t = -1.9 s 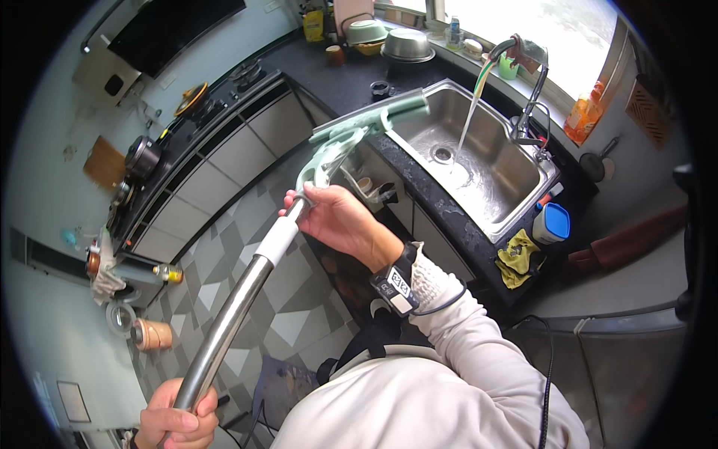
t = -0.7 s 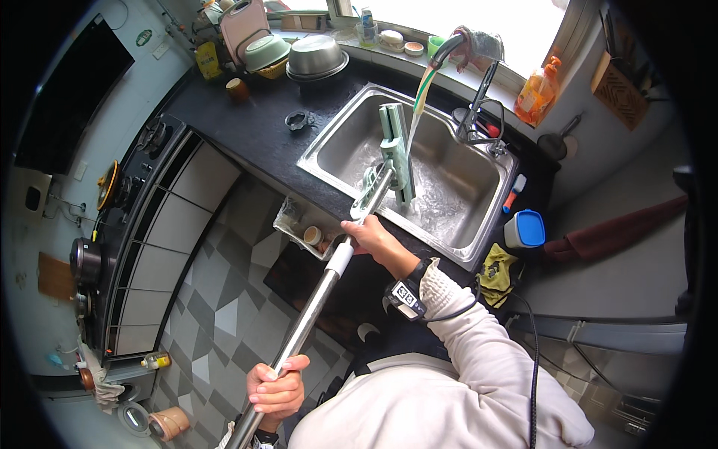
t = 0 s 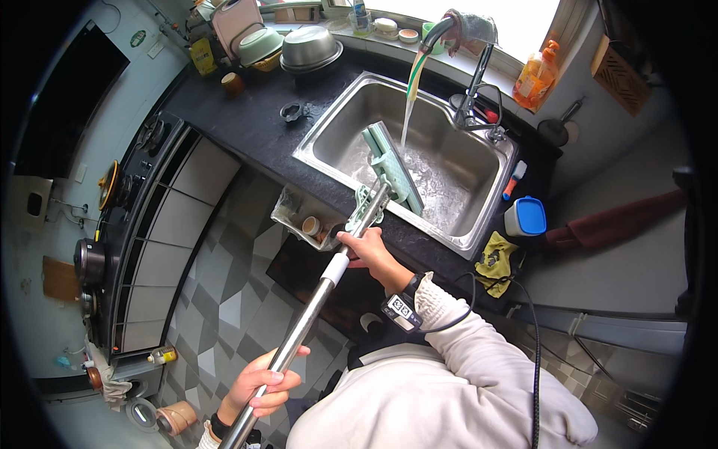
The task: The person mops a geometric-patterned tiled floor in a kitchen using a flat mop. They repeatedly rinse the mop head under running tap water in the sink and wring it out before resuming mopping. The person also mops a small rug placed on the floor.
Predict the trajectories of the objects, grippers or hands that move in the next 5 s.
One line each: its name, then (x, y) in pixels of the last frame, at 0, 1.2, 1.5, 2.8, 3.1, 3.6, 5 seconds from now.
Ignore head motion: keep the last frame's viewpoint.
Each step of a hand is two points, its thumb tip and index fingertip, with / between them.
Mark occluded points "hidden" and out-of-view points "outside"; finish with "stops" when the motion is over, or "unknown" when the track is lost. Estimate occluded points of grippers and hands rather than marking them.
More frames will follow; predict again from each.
mint green sponge mop with steel pole: (331, 276) (342, 286) (328, 267) (323, 239) (342, 231) (336, 230) (335, 269)
left hand: (276, 376)/(306, 353) (258, 404)/(309, 376) (262, 380)/(300, 351) (233, 330)/(273, 299) (230, 332)/(271, 289) (215, 381)/(191, 373) (213, 413)/(204, 414)
right hand: (340, 234)/(349, 239) (365, 224)/(363, 234) (346, 210)/(345, 220) (343, 204)/(339, 206) (365, 200)/(357, 207) (356, 195)/(350, 202) (353, 233)/(355, 230)

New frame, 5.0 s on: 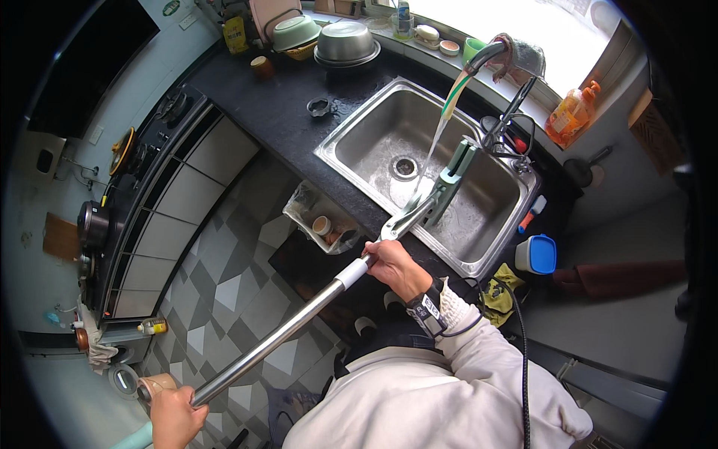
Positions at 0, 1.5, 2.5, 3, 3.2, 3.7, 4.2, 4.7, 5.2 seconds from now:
mint green sponge mop with steel pole: (342, 281) (320, 304) (339, 321) (346, 330) (340, 316) (332, 294) (327, 287) (363, 300) (354, 308)
left hand: (201, 405)/(192, 405) (241, 443)/(231, 434) outside/(244, 445) outside/(241, 444) (252, 444)/(241, 439) (249, 430)/(239, 427) (222, 414)/(217, 410) (213, 402)/(214, 418) (239, 444)/(224, 439)
right hand: (365, 244)/(368, 241) (329, 260)/(334, 262) (352, 278)/(354, 277) (361, 288)/(363, 287) (355, 273)/(355, 273) (347, 243)/(347, 248) (373, 205)/(386, 212) (399, 223)/(422, 218) (412, 201)/(425, 208)

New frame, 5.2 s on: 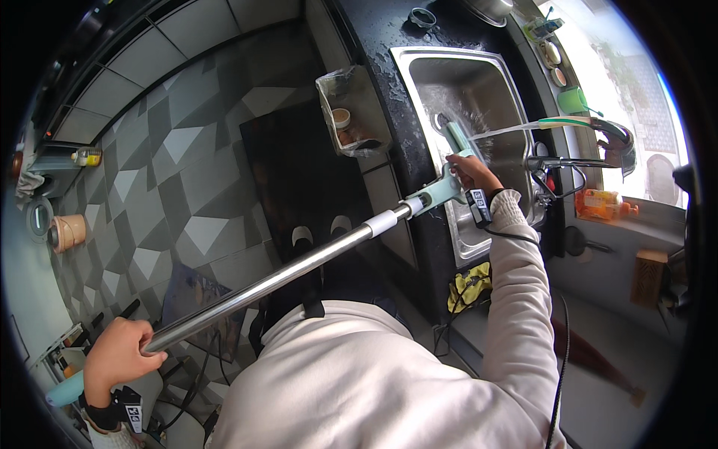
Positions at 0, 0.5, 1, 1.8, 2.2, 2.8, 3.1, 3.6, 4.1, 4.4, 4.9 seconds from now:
mint green sponge mop with steel pole: (370, 229) (356, 210) (347, 224) (343, 243) (332, 228) (326, 235) (344, 242) (325, 211) (328, 236) (341, 247) (350, 261)
left hand: (159, 361)/(141, 350) (167, 381)/(159, 371) (181, 372)/(172, 367) (203, 404)/(197, 403) (189, 389)/(182, 387) (189, 355)/(175, 357) (182, 384)/(169, 383) (181, 360)/(169, 362) (186, 377)/(175, 374) (184, 385)/(174, 383) (183, 411)/(174, 394)
right hand: (449, 157)/(455, 171) (455, 133)/(453, 143) (476, 163)/(467, 166) (479, 210)/(468, 217) (443, 236)/(438, 232) (439, 216)/(436, 219) (465, 166)/(464, 178) (430, 123)/(437, 119) (421, 136)/(430, 148) (433, 152)/(438, 161) (443, 164)/(434, 171)

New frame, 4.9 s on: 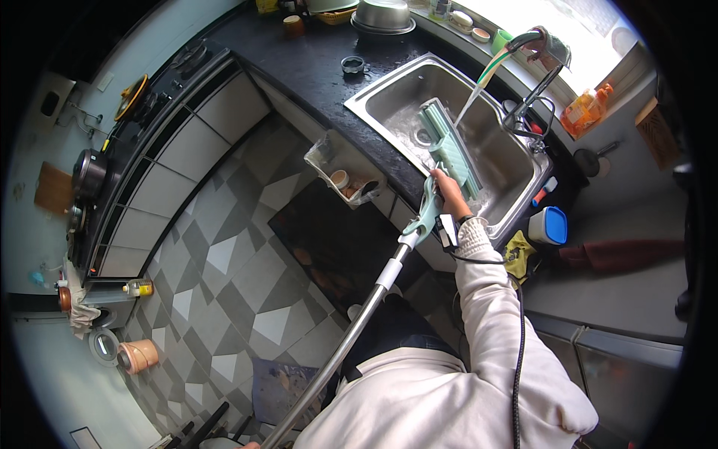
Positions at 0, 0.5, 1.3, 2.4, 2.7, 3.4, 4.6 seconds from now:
mint green sponge mop with steel pole: (385, 283) (385, 288) (370, 268) (357, 254) (354, 258) (364, 266) (384, 290)
left hand: outside outside outside/(275, 445) (296, 435)/(285, 432) (286, 435)/(272, 434) (291, 445)/(280, 438) outside
right hand: (433, 170)/(431, 181) (444, 172)/(442, 184) (424, 149)/(421, 160) (441, 196)/(430, 207) (436, 183)/(431, 195) (386, 151)/(406, 144) (456, 181)/(453, 187)

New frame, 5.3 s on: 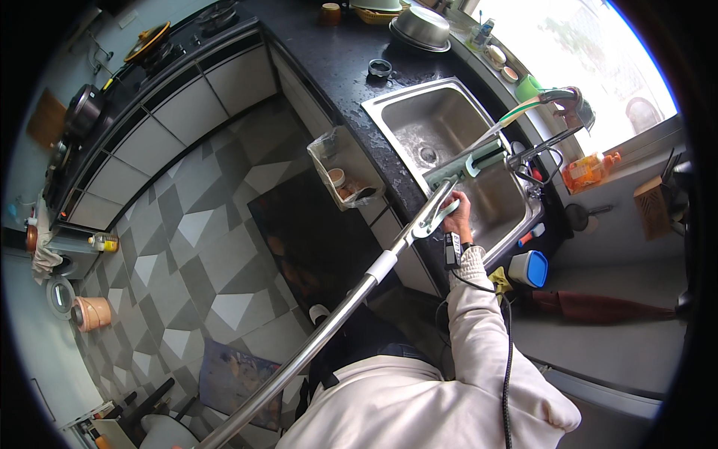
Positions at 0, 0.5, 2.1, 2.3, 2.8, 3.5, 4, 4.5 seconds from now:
mint green sponge mop with steel pole: (375, 275) (374, 271) (369, 294) (367, 289) (343, 278) (328, 271) (329, 272) (332, 287)
left hand: outside outside outside outside outside/(234, 445) (243, 430)/(232, 431) (239, 438)/(232, 437) outside/(248, 446)
right hand: (453, 190)/(454, 198) (448, 182)/(450, 190) (441, 185)/(436, 194) (453, 185)/(446, 194) (463, 215)/(452, 221) (437, 235)/(427, 242) (445, 224)/(435, 230) (469, 196)/(460, 198)

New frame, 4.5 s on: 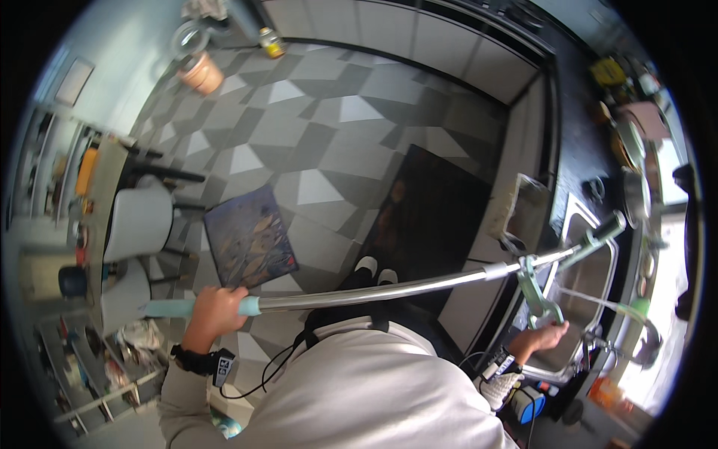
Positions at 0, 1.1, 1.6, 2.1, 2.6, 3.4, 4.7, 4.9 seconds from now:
mint green sponge mop with steel pole: (471, 277) (481, 277) (493, 255) (479, 261) (464, 278) (335, 248) (287, 135) (293, 140)
left hand: (242, 311)/(240, 301) (262, 341)/(258, 333) (279, 334)/(275, 323) (271, 330)/(265, 323) (273, 350)/(270, 341) (279, 413)/(275, 409) (333, 140)/(332, 147) (330, 135)/(331, 144)
right hand: (567, 323)/(559, 317) (584, 293)/(582, 282) (592, 251)/(592, 243) (541, 247)/(531, 250) (508, 246)/(504, 250) (346, 220)/(348, 218) (351, 141)/(354, 143) (349, 142)/(361, 132)

